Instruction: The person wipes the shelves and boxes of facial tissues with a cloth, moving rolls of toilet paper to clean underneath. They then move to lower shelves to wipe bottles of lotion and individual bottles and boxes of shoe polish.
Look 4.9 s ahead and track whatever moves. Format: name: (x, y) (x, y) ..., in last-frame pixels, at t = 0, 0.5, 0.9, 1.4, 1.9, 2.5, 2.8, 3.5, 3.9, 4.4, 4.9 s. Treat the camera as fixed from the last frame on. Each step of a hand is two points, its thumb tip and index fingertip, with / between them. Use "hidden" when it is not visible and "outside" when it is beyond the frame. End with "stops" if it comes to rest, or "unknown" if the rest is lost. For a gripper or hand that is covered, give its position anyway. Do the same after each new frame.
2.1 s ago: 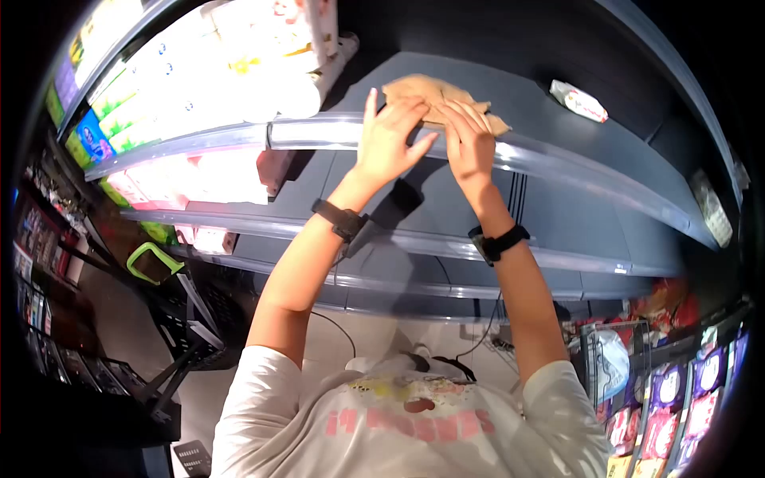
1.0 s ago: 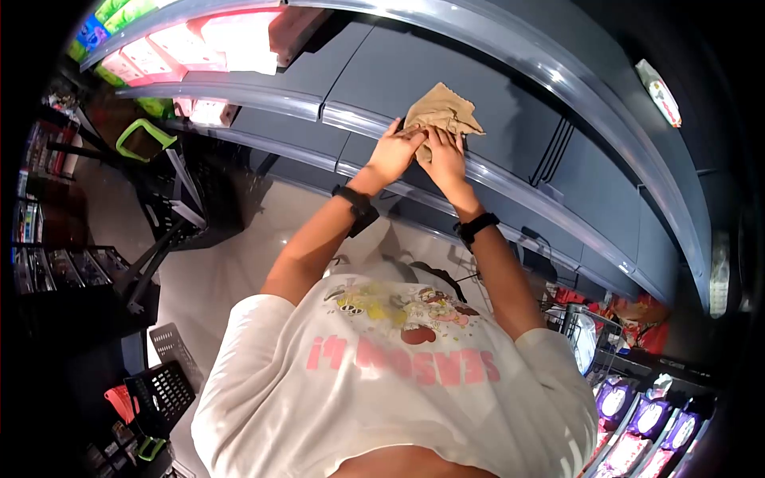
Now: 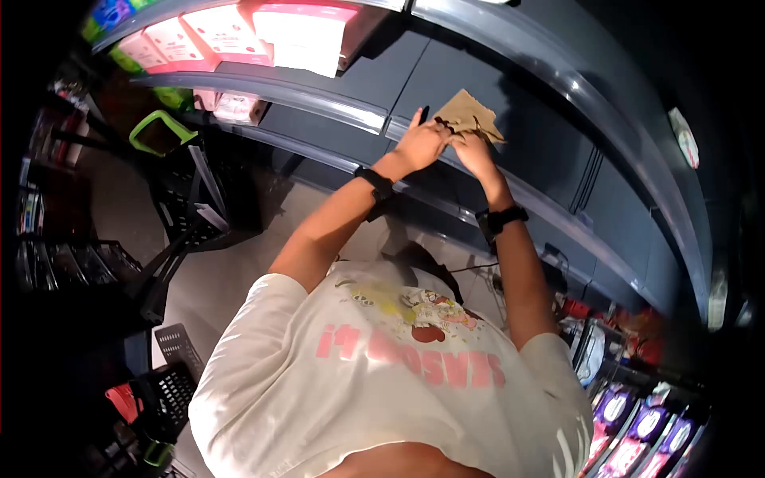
tan cleaning cloth: (467, 119) (424, 107) (379, 94) (362, 87) (286, 90) (246, 120) (223, 143) (222, 139) (254, 151) (278, 119) (338, 145)
left hand: (442, 140)/(446, 134) (401, 101)/(401, 102) (360, 81)/(355, 85) (339, 86)/(334, 85) (266, 78)/(270, 85) (230, 117)/(232, 101) (204, 135)/(200, 116) (195, 137)/(201, 127) (209, 126)/(229, 122) (257, 90)/(258, 84) (290, 28)/(302, 38)
right hand: (451, 134)/(452, 131) (416, 98)/(415, 105) (373, 81)/(368, 91) (349, 80)/(349, 88) (306, 56)/(283, 71) (260, 111)/(258, 105) (238, 119)/(238, 113) (241, 107)/(235, 90) (287, 115)/(269, 122) (282, 112)/(292, 101) (340, 143)/(356, 131)

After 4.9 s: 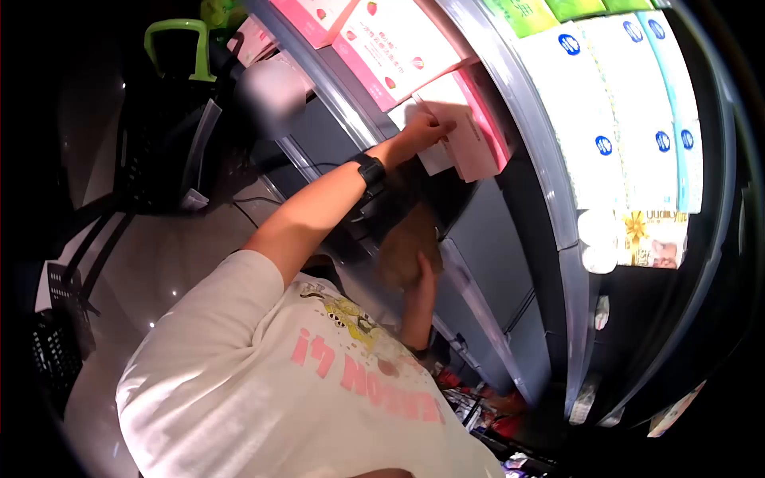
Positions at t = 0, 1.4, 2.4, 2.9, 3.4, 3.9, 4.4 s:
tan cleaning cloth: (409, 245) (437, 134) (464, 143) (404, 188) (480, 206) (485, 176) (435, 110)
pink and white facial tissue box: (457, 125) (432, 155) (423, 154) (436, 149) (433, 155) (433, 157) (420, 169)
left hand: (457, 121)/(450, 132) (375, 170)/(377, 188) (369, 172)/(372, 187) (377, 177)/(385, 179) (382, 174)/(382, 194) (385, 179)/(384, 196) (384, 182)/(394, 191)
right hand: (420, 251)/(426, 240) (419, 164)/(417, 142) (443, 168)/(450, 140) (410, 213)/(401, 188) (463, 209)/(462, 196) (460, 196)/(463, 179) (426, 140)/(426, 118)

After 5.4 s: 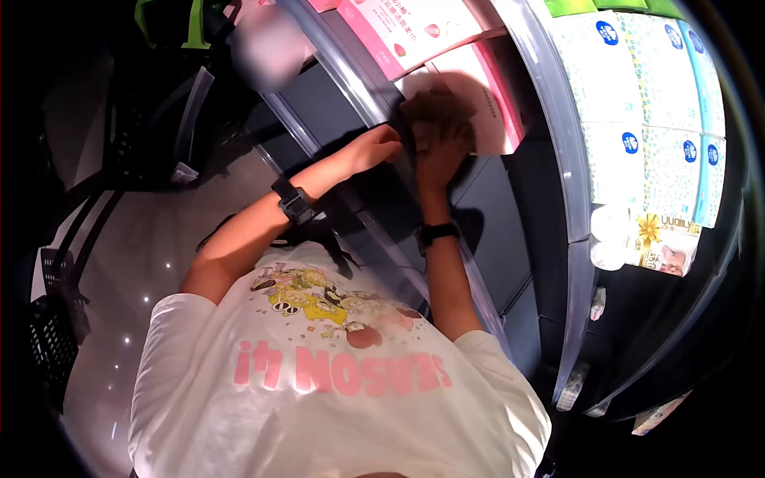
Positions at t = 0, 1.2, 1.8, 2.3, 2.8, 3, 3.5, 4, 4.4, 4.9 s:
tan cleaning cloth: (436, 114) (416, 118) (471, 179) (442, 253) (553, 315) (573, 314) (587, 302) (602, 301) (570, 341) (584, 322)
pink and white facial tissue box: (466, 102) (484, 115) stops
white and gold toilet paper pack: (661, 243) (661, 243) (661, 243) (661, 243) (661, 243) (661, 243) (662, 242) (663, 282) (595, 318) (531, 319)
left hand: (401, 140)/(402, 138) (428, 64)/(429, 46) (519, 160)/(546, 159) (480, 227)/(497, 227) (487, 221)/(500, 221) (551, 267)/(575, 267) (668, 264)/(694, 234) (663, 281)/(688, 291) (606, 326)/(611, 341) (537, 339)/(533, 357)
right hand: (429, 139)/(444, 112) (422, 132)/(415, 124) (434, 198)/(429, 190) (432, 266)/(423, 252) (539, 333)/(548, 322) (563, 331)/(569, 319) (576, 307)/(584, 298) (594, 309)/(600, 290) (548, 331)/(566, 333) (565, 339)/(578, 323)

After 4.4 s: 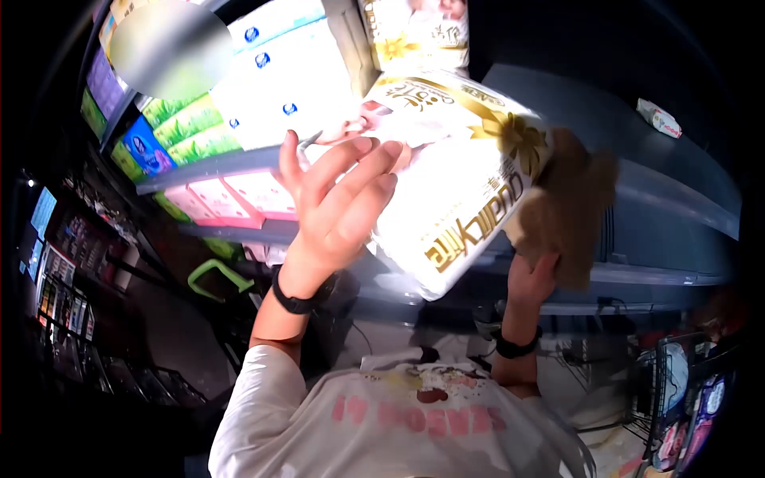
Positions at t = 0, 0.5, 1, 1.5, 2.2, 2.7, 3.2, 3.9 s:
tan cleaning cloth: (564, 209) (461, 190) (431, 181) hidden hidden (490, 297) (451, 313) (462, 321)
white and gold toilet paper pack: (442, 173) (417, 264) (411, 271) (438, 294) (451, 284) (407, 255) (388, 255) (407, 255)
left hand: (385, 178)/(386, 177) (398, 276)/(398, 297) (370, 281)/(358, 256) (397, 306)/(418, 258) (430, 298)/(425, 246) (386, 293)/(353, 248) (352, 308)/(348, 265) (382, 311)/(379, 277)
right hand: (513, 239)/(535, 212) (482, 230)/(469, 199) (477, 234)/(450, 219) (449, 244)/(417, 228) (413, 274)/(379, 273) (496, 254)/(461, 232) (474, 276)/(448, 263) (482, 289)/(453, 269)

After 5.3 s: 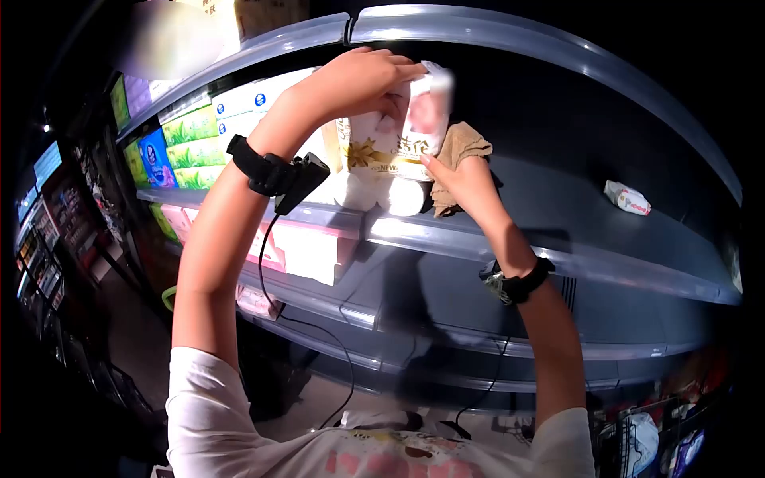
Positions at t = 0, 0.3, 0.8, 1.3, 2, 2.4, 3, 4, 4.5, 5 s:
tan cleaning cloth: (459, 159) (455, 161) (457, 164) (446, 232) (440, 319) (439, 314) (387, 310) outside hidden hidden
white and gold toilet paper pack: (398, 123) (391, 122) (380, 135) (380, 135) (380, 135) (380, 135) (380, 135) hidden hidden hidden
left hand: (389, 100)/(427, 63) (388, 137)/(403, 89) (387, 194)/(394, 156) (447, 286)/(466, 255) (423, 333)/(436, 312) (420, 339)/(429, 320) (357, 327)/(366, 317) outside unknown
right hand: (424, 158)/(436, 142) (420, 167)/(439, 151) (436, 178)/(445, 159) (451, 273)/(447, 250) (438, 333)/(434, 317) (428, 343)/(429, 324) (367, 333)/(371, 316) outside unknown

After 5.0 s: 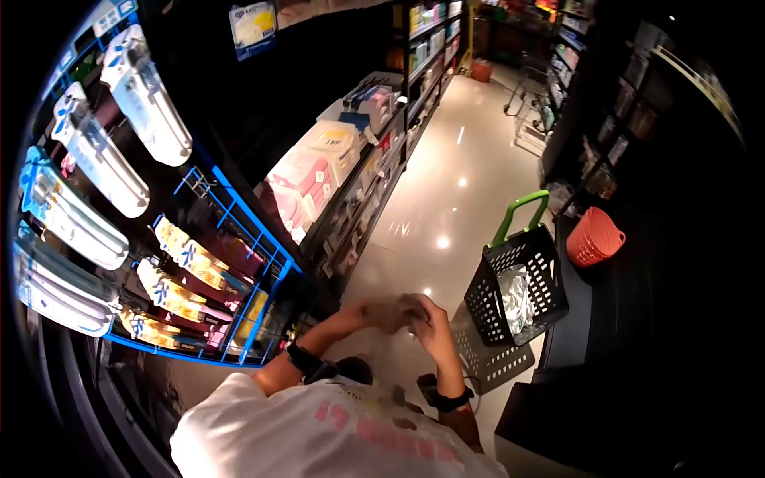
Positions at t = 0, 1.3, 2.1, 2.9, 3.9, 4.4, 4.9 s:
tan cleaning cloth: (392, 314) (469, 78) (438, 45) (423, 34) (415, 40) (426, 34) (422, 37)
left hand: (387, 318)/(394, 302) (460, 77)/(450, 70) (435, 42)/(434, 39) (427, 38)/(420, 34) (417, 44)/(410, 39) (426, 37)/(420, 33) (422, 39)/(415, 34)
right hand: (414, 317)/(409, 296) (473, 75)/(470, 77) (444, 50)/(440, 48) (427, 36)/(421, 32) (418, 39)/(413, 37) (427, 33)/(423, 32) (422, 36)/(417, 36)

